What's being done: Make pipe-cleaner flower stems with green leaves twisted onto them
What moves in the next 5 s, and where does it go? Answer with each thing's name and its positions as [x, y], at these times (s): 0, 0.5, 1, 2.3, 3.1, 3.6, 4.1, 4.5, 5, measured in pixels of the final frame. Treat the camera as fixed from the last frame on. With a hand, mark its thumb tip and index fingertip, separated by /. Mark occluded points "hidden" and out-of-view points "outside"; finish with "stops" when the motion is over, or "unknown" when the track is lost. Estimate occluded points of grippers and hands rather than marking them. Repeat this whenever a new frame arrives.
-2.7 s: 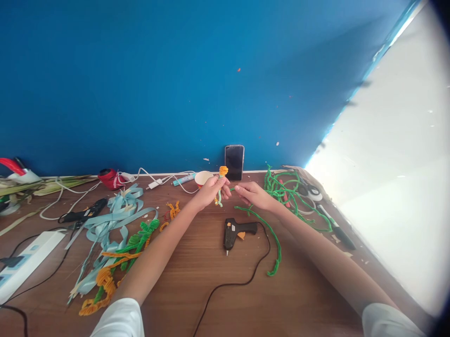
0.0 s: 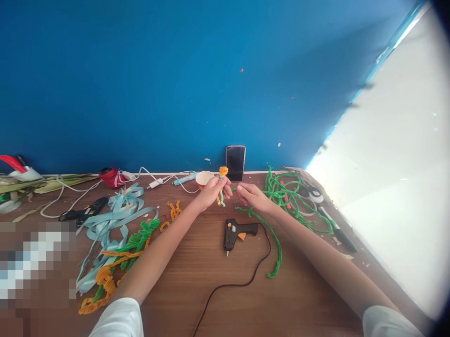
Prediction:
right hand: [238, 187]/[242, 198] [241, 186]/[245, 197] [239, 188]/[243, 201] [241, 184]/[246, 198] [241, 186]/[246, 199] [241, 185]/[244, 197] [241, 186]/[246, 200] [241, 185]/[237, 190] [238, 188]/[234, 195]

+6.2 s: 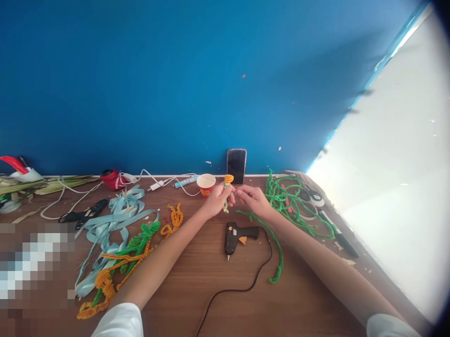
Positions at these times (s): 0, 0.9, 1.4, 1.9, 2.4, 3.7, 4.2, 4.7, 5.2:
orange pipe-cleaner flower with green stem: [227, 189] [229, 188] [234, 192] [235, 192] [235, 194] [235, 198] [237, 195] stops
left hand: [233, 185]/[234, 191] [227, 181]/[227, 181] [232, 186]/[232, 188] [234, 187]/[235, 188] [232, 186]/[232, 184] [228, 185]/[229, 178] [230, 191]/[235, 190] [230, 188]/[232, 192] [230, 191]/[233, 194]

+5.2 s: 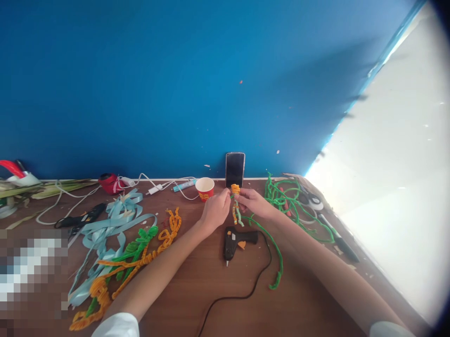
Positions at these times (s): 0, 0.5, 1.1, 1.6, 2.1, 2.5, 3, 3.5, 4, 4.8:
left hand: [228, 195]/[231, 198] [227, 197]/[233, 192] [230, 196]/[236, 197] [230, 191]/[236, 196] [230, 189]/[235, 196] [229, 189]/[235, 193] [232, 191]/[233, 194] [228, 193]/[231, 194] [227, 191]/[228, 194] [225, 195]/[232, 188]

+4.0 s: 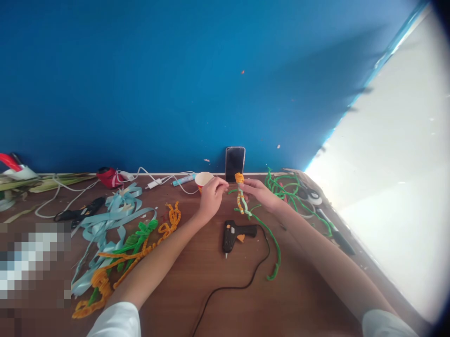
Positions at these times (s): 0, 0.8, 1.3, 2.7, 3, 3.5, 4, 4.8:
left hand: [226, 185]/[228, 188] [224, 189]/[231, 182] [225, 192]/[235, 184] [235, 189]/[233, 195] stops

